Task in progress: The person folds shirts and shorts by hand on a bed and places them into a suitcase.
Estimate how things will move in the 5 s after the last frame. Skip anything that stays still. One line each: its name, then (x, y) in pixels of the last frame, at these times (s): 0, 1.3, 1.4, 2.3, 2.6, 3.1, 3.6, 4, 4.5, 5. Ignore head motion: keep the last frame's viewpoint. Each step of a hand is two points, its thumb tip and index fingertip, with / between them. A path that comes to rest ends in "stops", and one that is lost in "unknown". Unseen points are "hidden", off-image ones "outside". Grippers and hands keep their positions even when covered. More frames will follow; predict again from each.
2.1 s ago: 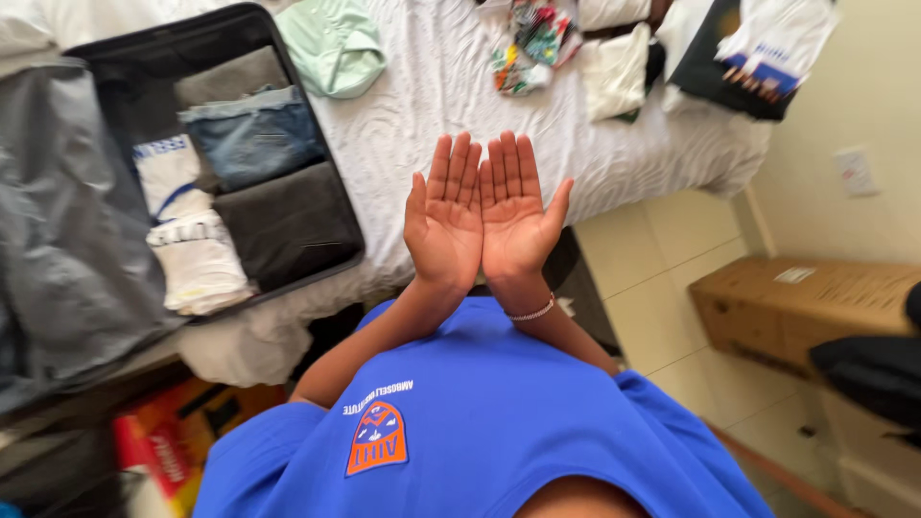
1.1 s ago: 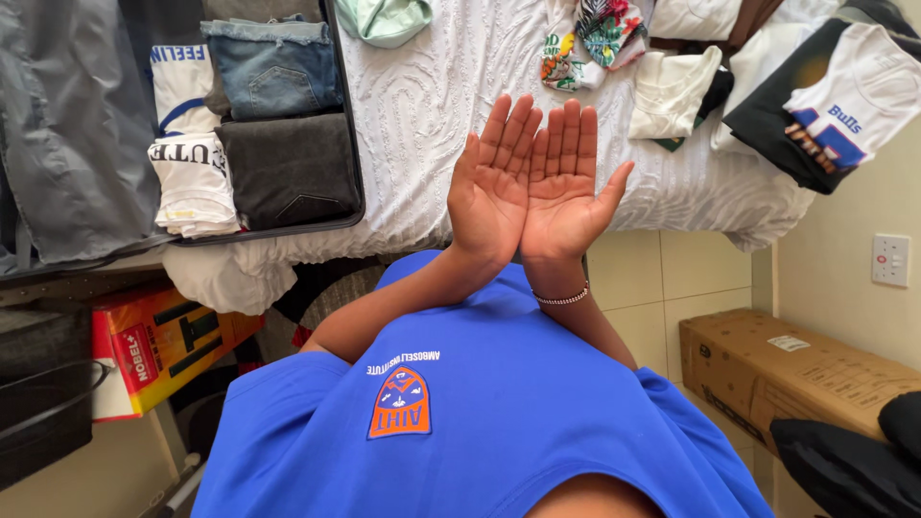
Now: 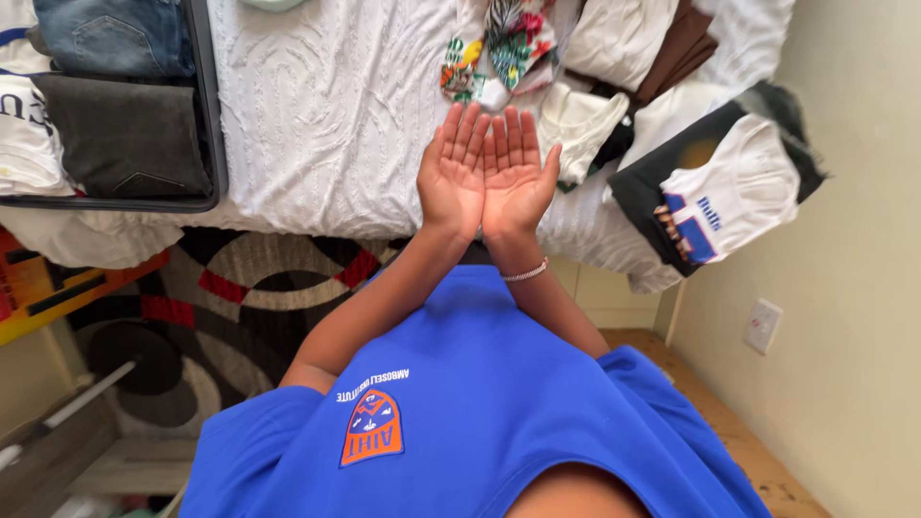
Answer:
cream folded top: (580, 127) (555, 135) (564, 136) (538, 152) (497, 137) (406, 85) (378, 74) stops
black and green CADET shirt: (616, 144) (616, 144) (616, 144) (617, 108) (572, 120) (435, 40) (331, 43) stops
white Good Time printed shirt: (472, 72) (472, 72) (472, 72) (472, 72) (472, 72) (472, 72) (472, 72) (509, 65) (450, 90) (363, 130)
left hand: (437, 131)/(458, 103) (561, 134)/(554, 131) (558, 133)/(556, 124) (539, 143)/(533, 141) (501, 133)/(494, 129) (373, 52)/(371, 50) (463, 51)/(456, 54) (489, 52)/(487, 53) (421, 99)/(430, 88) (330, 149)/(336, 128)
right hand: (563, 145)/(526, 113) (571, 158)/(578, 160) (574, 164)/(578, 166) (590, 148)/(559, 140) (544, 140)/(535, 142) (446, 62)/(449, 51) (497, 47)/(488, 54) (521, 53)/(511, 61) (467, 75)/(455, 77) (357, 112)/(350, 106)

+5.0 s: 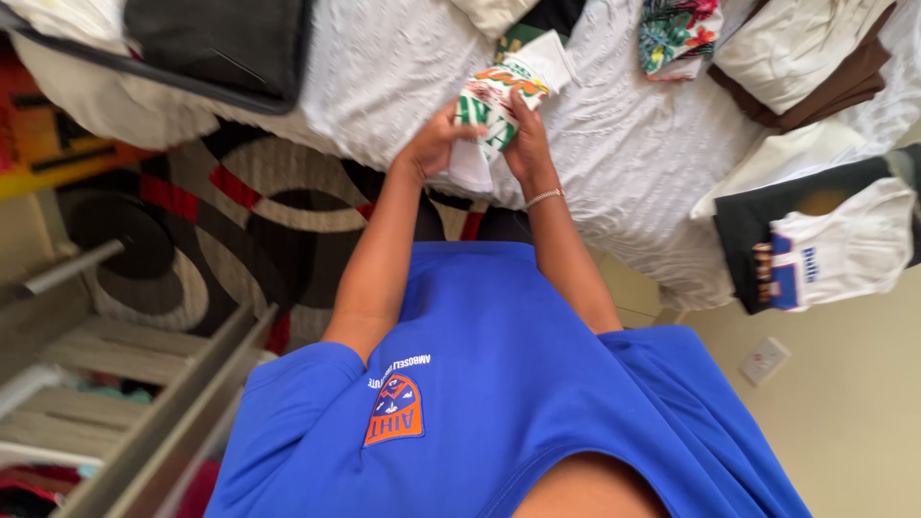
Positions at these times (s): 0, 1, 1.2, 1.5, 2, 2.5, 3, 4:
white Good Time printed shirt: (499, 104) (557, 86) (553, 76) (545, 95) (510, 99) (592, 131) (522, 68) (485, 104)
left hand: (481, 129)/(488, 102) (535, 101)/(547, 57) (541, 60)/(540, 48) (523, 40)/(534, 31) outside (471, 95)/(466, 87) (399, 120)/(398, 98) (406, 114)/(397, 114)
right hand: (517, 91)/(505, 79) (583, 83)/(572, 80) (597, 72)/(587, 74) (615, 81)/(609, 67) (564, 153)/(577, 113) (734, 105)/(734, 99) (461, 12)/outside (507, 131)/(507, 133)

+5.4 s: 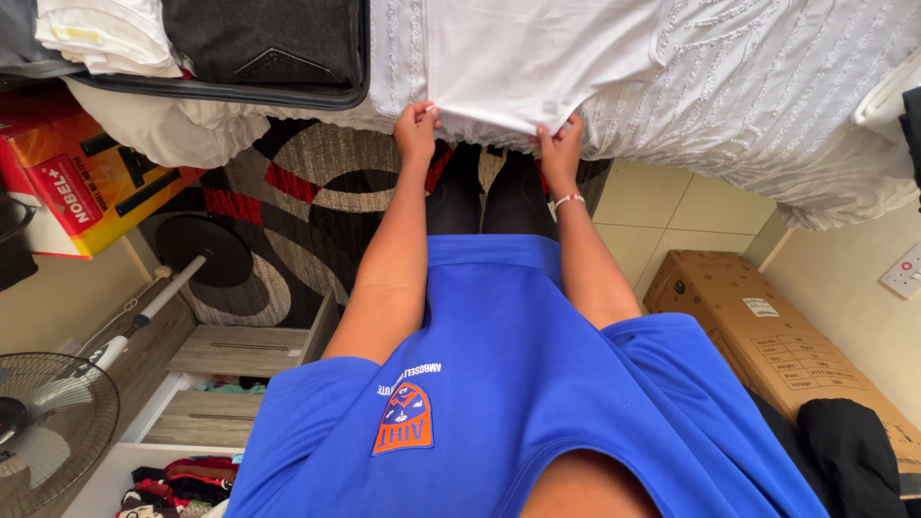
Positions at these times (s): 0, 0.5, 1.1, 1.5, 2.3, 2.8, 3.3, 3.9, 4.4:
white Good Time printed shirt: (532, 58) (526, 42) (504, 22) (507, 11) (517, 31) (521, 45) (501, 43) (566, 47) (592, 42)
left hand: (439, 105)/(435, 100) (432, 80)/(426, 76) (426, 30)/(419, 22) outside (425, 96)/(425, 64) (431, 53)/(409, 47) (413, 64)/(400, 58) (630, 57)/(623, 29) (610, 11)/outside
right hand: (538, 123)/(558, 103) (547, 87)/(558, 81) (546, 8)/outside outside (542, 63)/(537, 46) (539, 76)/(542, 72) (539, 50)/(536, 54) (634, 83)/(602, 58) (627, 47)/(609, 47)

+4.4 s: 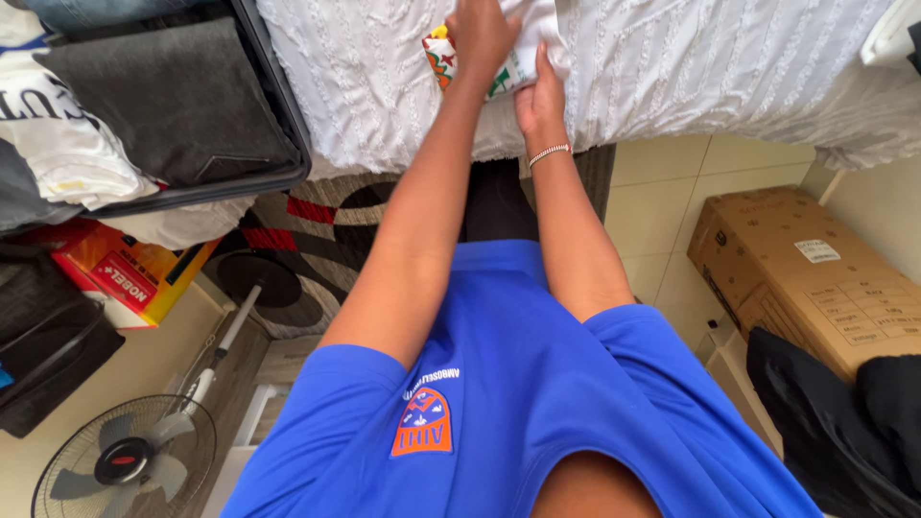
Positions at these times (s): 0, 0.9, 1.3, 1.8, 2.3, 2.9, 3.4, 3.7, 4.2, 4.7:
white Good Time printed shirt: (507, 50) (479, 66) (469, 71) (367, 62) (230, 134) (144, 130) (81, 76) (53, 39) outside outside
left hand: (514, 16)/outside (415, 70)/(401, 48) (435, 99)/(435, 94) (307, 171)/(299, 136) (164, 291)/(121, 259) (55, 290)/outside outside outside outside outside
right hand: (541, 48)/(529, 46) (499, 86)/(508, 71) (454, 106)/(458, 81) (339, 163)/(332, 117) (197, 263)/(173, 225) (74, 260)/(45, 220) outside outside outside outside

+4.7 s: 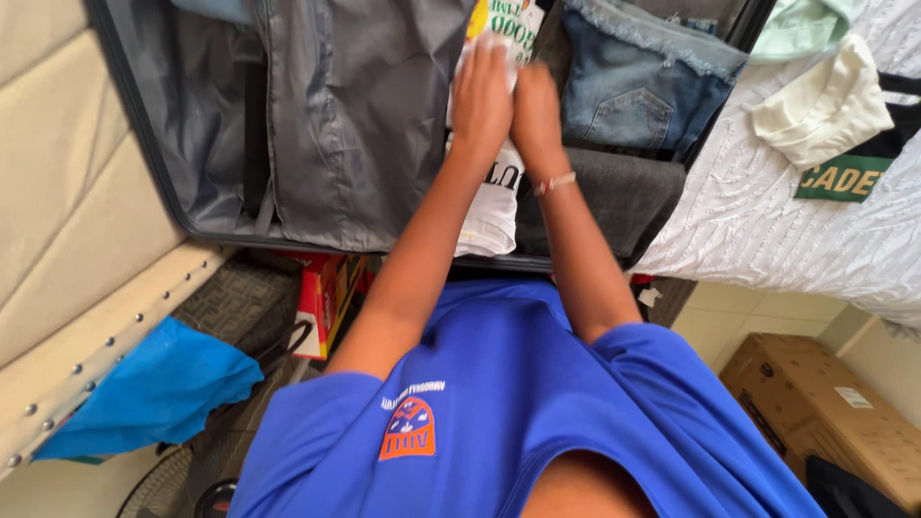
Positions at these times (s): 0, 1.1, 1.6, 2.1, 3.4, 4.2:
left hand: (505, 68)/(499, 38) (505, 45)/outside (555, 196)/(563, 136) outside/(891, 443) outside outside
right hand: (515, 93)/(517, 68) (509, 52)/(522, 8) (644, 199)/(606, 148) outside outside outside

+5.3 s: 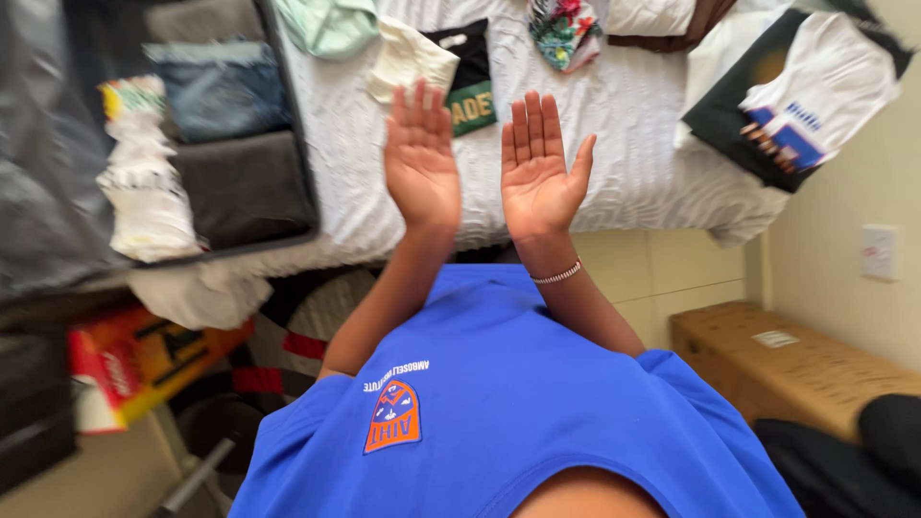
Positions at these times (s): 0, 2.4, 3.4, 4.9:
black and green CADET shirt: (468, 79) (476, 100) (484, 95) (465, 130)
left hand: (390, 125)/(401, 84) (432, 53)/(426, 57) (435, 61)/(449, 57) (431, 132)/(460, 119)
right hand: (595, 135)/(547, 97) (494, 69)/(502, 55) (514, 45)/(491, 48) (501, 108)/(510, 98)

